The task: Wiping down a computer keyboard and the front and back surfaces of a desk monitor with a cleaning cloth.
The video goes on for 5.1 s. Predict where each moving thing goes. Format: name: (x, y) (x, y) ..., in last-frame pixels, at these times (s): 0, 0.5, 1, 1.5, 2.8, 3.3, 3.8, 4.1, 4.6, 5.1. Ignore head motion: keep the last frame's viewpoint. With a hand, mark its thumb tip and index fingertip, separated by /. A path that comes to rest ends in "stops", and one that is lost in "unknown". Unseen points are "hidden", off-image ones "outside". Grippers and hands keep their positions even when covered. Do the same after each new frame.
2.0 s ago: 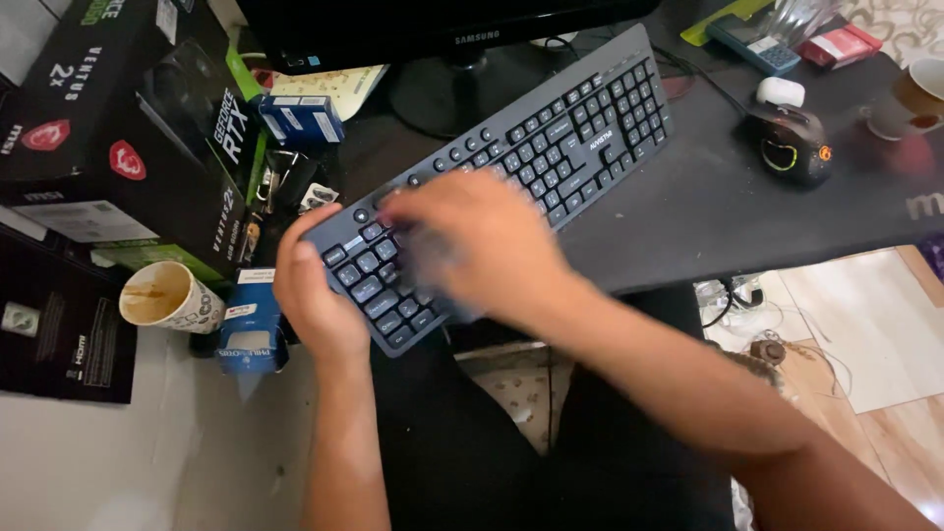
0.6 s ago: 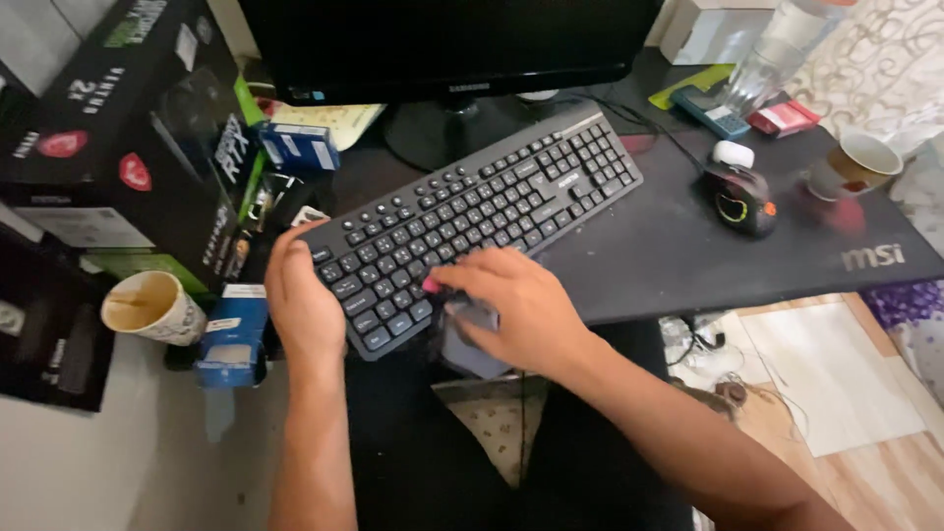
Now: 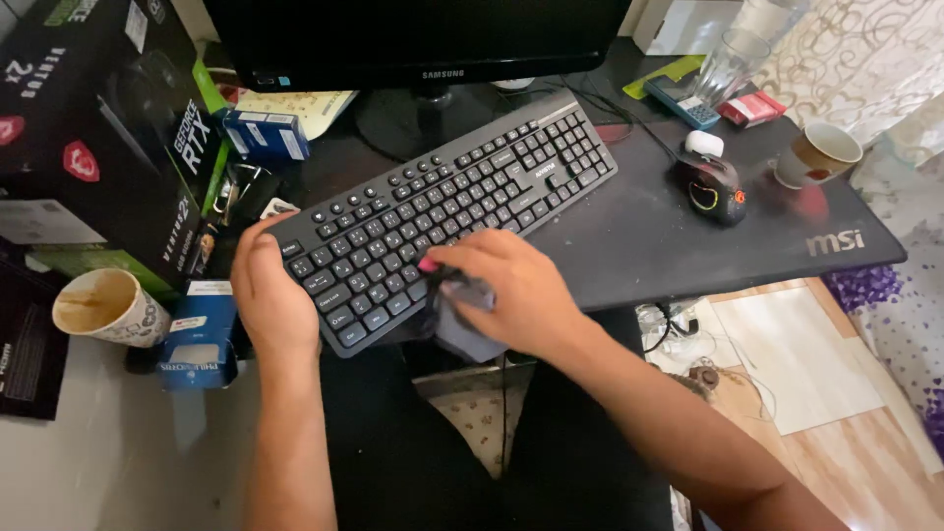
black computer keyboard: (447, 218) (445, 217) (447, 206) (451, 204) (467, 204) (471, 207) (479, 200) (478, 192) (466, 196) (460, 199)
grey and pink cleaning cloth: (460, 310) (515, 265) (547, 221) (578, 137) (495, 258) (505, 256) (528, 230) (468, 235) (432, 236) (533, 157)
left hand: (264, 240)/(296, 217) (266, 245)/(295, 219) (269, 245)/(287, 209) (267, 243)/(291, 211) (265, 244)/(292, 216) (270, 247)/(294, 216) (279, 245)/(301, 215) (283, 248)/(304, 215) (286, 260)/(306, 221) (281, 258)/(301, 219)
right hand: (451, 293)/(434, 253) (507, 247)/(499, 216) (535, 214)/(527, 184) (586, 120)/(591, 93) (498, 259)/(477, 226) (507, 250)/(489, 219) (523, 223)/(513, 196) (467, 223)/(463, 187) (434, 224)/(412, 184) (536, 153)/(528, 117)

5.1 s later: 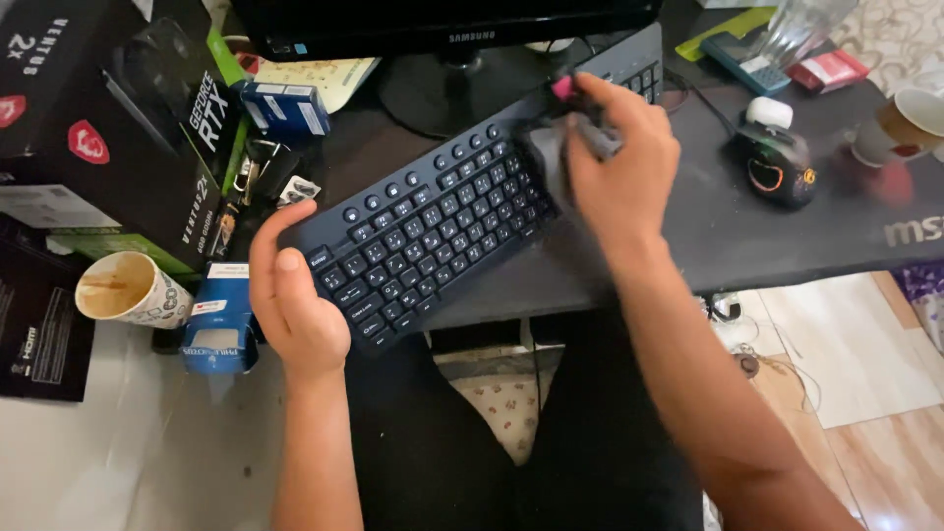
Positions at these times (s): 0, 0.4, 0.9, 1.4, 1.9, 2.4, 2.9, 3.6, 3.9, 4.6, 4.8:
black computer keyboard: (479, 192) (482, 191) (500, 209) (519, 202) (532, 214) stops
grey and pink cleaning cloth: (565, 140) (628, 123) (669, 175) (688, 161) (658, 25) (670, 53) outside outside outside outside outside
black Samsung monitor: (450, 22) (450, 22) (450, 22) (450, 22) outside outside outside outside outside outside outside
left hand: (286, 255)/(308, 210) (284, 252)/(307, 209) (287, 209)/(321, 188) (344, 158)/(331, 197) (227, 1)/outside (257, 56)/(248, 52) unknown
right hand: (568, 135)/(561, 93) (638, 96)/(645, 58) (674, 138)/(679, 115) (691, 121)/(698, 89) outside outside/(696, 1) outside outside outside outside outside

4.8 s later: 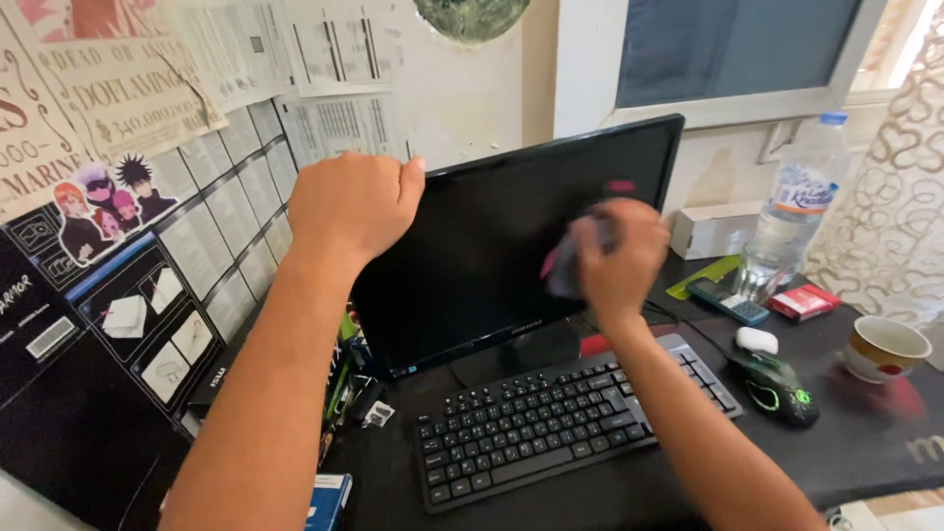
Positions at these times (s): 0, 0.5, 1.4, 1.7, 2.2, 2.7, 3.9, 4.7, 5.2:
grey and pink cleaning cloth: (581, 248) (495, 326) (446, 247) (464, 336) (561, 289) (511, 269) (364, 210) (455, 278) (539, 235)
black Samsung monitor: (509, 246) (501, 244) (502, 240) (500, 242) (512, 242) (512, 242) (528, 243) (532, 241) (517, 233)
left hand: (414, 165)/(390, 201) (391, 177)/(399, 176) (345, 181)/(379, 180) (352, 177)/(368, 192) (383, 208)/(359, 191) (525, 303)/(505, 248) (387, 224)/(352, 211) (478, 296)/(449, 274) (551, 271)/(538, 236)
right hand: (563, 239)/(579, 221) (516, 368)/(495, 317) (462, 241)/(470, 210) (472, 340)/(459, 329) (572, 279)/(591, 267) (642, 144)/(641, 130) (609, 145)/(627, 147) (721, 200)/(667, 187) (699, 181)/(654, 172)

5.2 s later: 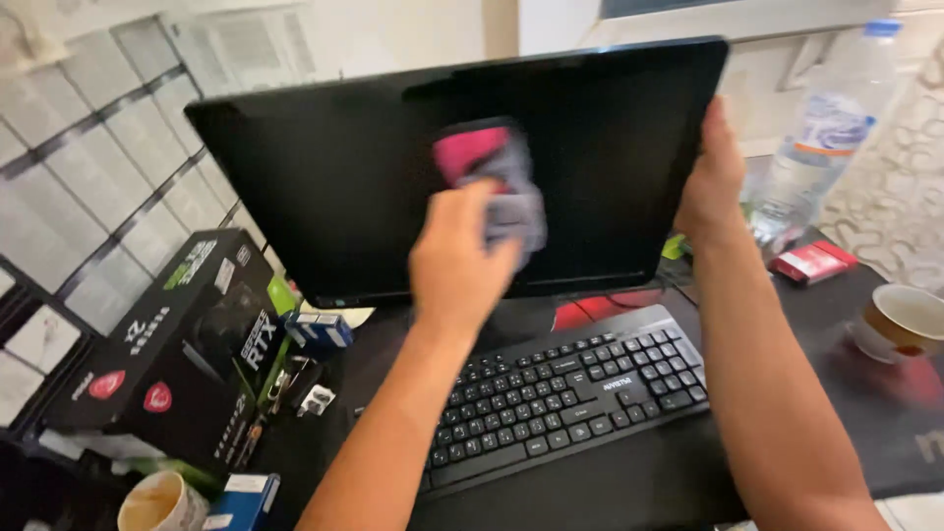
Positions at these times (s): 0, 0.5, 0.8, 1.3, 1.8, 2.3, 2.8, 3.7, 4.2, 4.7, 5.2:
grey and pink cleaning cloth: (494, 184) (544, 194) (530, 184) (541, 158) (415, 223) (331, 200) (287, 215) (317, 272) (232, 132) (418, 64) (755, 27)
black Samsung monitor: (472, 180) (470, 164) (474, 138) (455, 157) (462, 144) (473, 170) (456, 159) (474, 152) (468, 151) (462, 153) (448, 157)
left hand: (512, 232)/(492, 187) (534, 239)/(539, 195) (530, 233)/(535, 193) (545, 214)/(544, 167) (431, 255)/(415, 221) (370, 211)/(330, 194) (299, 241)/(281, 227) (323, 277)/(289, 262) (228, 121)/(199, 122) (424, 60)/(392, 30) (713, 33)/(720, 11)
right hand: (723, 102)/(663, 89) (720, 88)/(661, 81) (707, 81)/(663, 124) (709, 80)/(654, 68) (709, 69)/(659, 55) (685, 85)/(635, 78) (683, 72)/(629, 93) (687, 74)/(637, 61) (685, 71)/(642, 62) (687, 73)/(643, 65) (685, 91)/(656, 81)

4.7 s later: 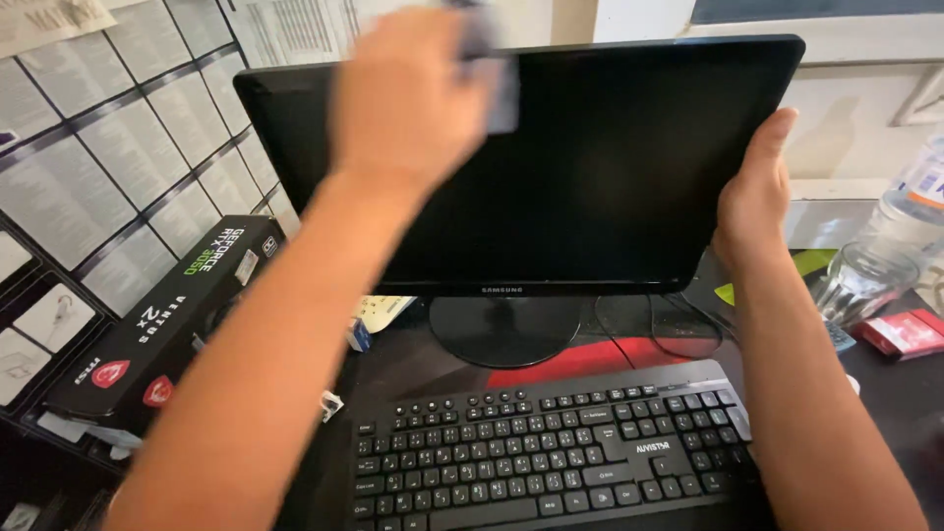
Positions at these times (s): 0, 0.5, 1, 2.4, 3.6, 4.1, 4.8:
grey and pink cleaning cloth: (484, 71) (897, 78) (449, 69) (240, 98) (288, 187) (727, 36) (445, 76)
black Samsung monitor: (513, 174) (497, 172) (527, 180) (513, 180) (506, 175) (492, 179) (513, 181)
left hand: (491, 67)/(460, 28) (838, 77)/(854, 52) (454, 66)/(422, 16) (324, 141)/(214, 66) (312, 181)/(249, 164) (749, 102)/(763, 51) (455, 79)/(423, 42)
right hand: (794, 120)/(733, 100) (780, 137)/(744, 120) (807, 135)/(740, 115) (775, 132)/(701, 164) (773, 133)/(697, 155) (763, 150)/(717, 174) (778, 138)/(705, 172)

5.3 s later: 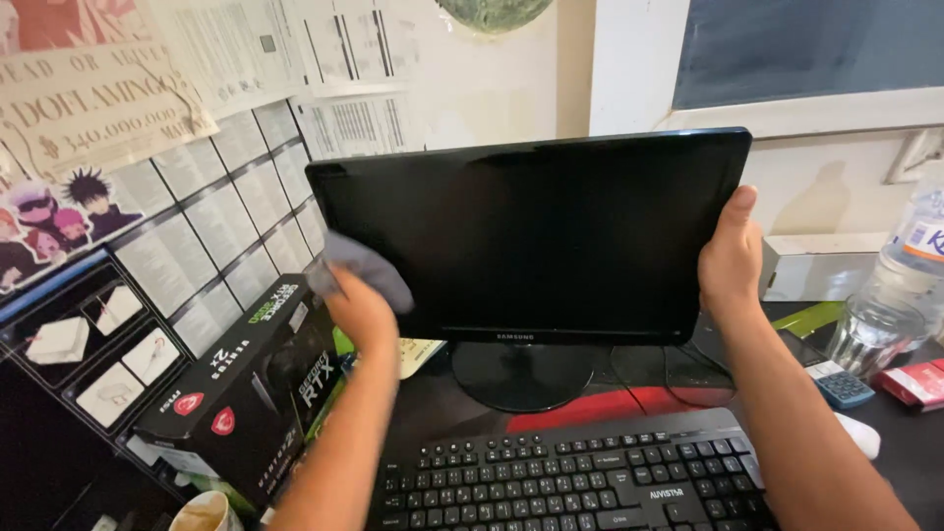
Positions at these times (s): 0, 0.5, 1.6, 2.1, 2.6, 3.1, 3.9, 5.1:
grey and pink cleaning cloth: (361, 271) (402, 327) (489, 329) (666, 292) (651, 129) (315, 208) (370, 215) (428, 324)
black Samsung monitor: (527, 240) (528, 239) (534, 249) (507, 244) (538, 243) (531, 245) (539, 242) (531, 241)
left hand: (332, 266)/(343, 266) (427, 340)/(391, 327) (478, 359)/(475, 354) (725, 344)/(742, 324) (634, 169)/(641, 112) (308, 188)/(296, 189) (381, 233)/(343, 196) (425, 347)/(419, 326)
right hand: (750, 193)/(705, 237) (748, 195)/(705, 231) (753, 198)/(708, 191) (750, 188)/(671, 214) (778, 191)/(695, 193) (748, 198)/(692, 194) (745, 197)/(691, 192) (746, 200)/(691, 210)

